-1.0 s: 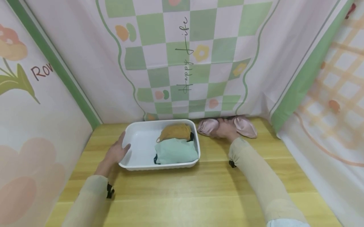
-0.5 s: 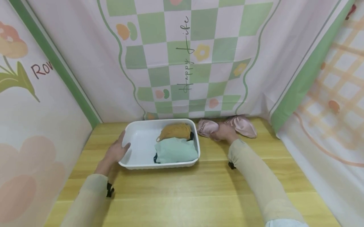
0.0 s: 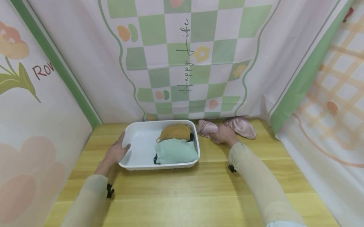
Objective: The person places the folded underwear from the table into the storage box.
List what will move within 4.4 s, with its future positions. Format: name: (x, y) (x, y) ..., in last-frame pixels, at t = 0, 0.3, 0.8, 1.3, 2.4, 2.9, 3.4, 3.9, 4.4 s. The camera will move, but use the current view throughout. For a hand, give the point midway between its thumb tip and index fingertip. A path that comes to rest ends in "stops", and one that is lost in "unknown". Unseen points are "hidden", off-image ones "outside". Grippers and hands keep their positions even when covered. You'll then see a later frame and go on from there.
pink satin folded underwear: (209, 129) (208, 128) (208, 127) (206, 125) (198, 121) (191, 120) (182, 120) (172, 120) (165, 121)
right hand: (220, 134) (220, 134) (220, 134) (216, 131) (210, 128) (203, 126) (195, 126) (186, 126) (180, 127)

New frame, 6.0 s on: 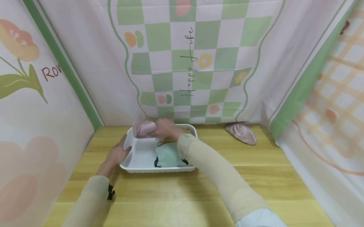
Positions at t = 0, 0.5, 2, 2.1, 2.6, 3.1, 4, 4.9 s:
pink satin folded underwear: (145, 129) (143, 131) (147, 143) stops
right hand: (160, 133) (157, 134) (163, 128) (164, 128) (170, 123) (176, 122) (187, 120) (203, 120)

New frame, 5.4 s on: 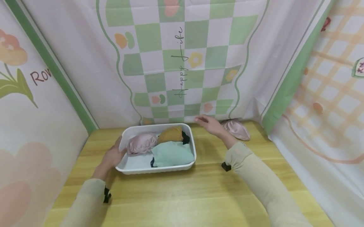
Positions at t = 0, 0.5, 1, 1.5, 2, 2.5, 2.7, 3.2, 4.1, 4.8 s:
right hand: (203, 118) (208, 118) (216, 119) (225, 119) (232, 119) (239, 119) (241, 120) (247, 123) (242, 127) (245, 134)

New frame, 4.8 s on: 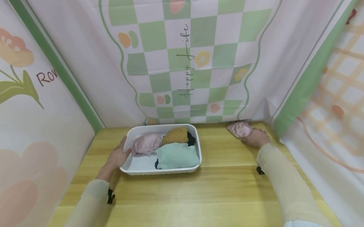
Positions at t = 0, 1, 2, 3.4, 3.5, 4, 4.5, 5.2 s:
pink satin folded underwear: (241, 130) (240, 132) (230, 125) (198, 121) (195, 122) (183, 120) (174, 121) (161, 122)
right hand: (254, 136) (254, 142) (243, 134) (213, 131) (211, 131) (200, 130) (192, 130) (179, 129)

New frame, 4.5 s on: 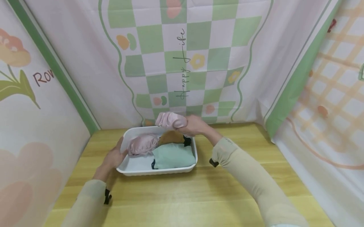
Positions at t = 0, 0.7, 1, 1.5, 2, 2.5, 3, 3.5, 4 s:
pink satin folded underwear: (171, 121) (158, 122) (154, 124) (148, 126) (144, 130) (140, 131) (141, 140) stops
right hand: (189, 130) (176, 129) (172, 130) (164, 132) (161, 133) (157, 135) (156, 135) (158, 133) (161, 133)

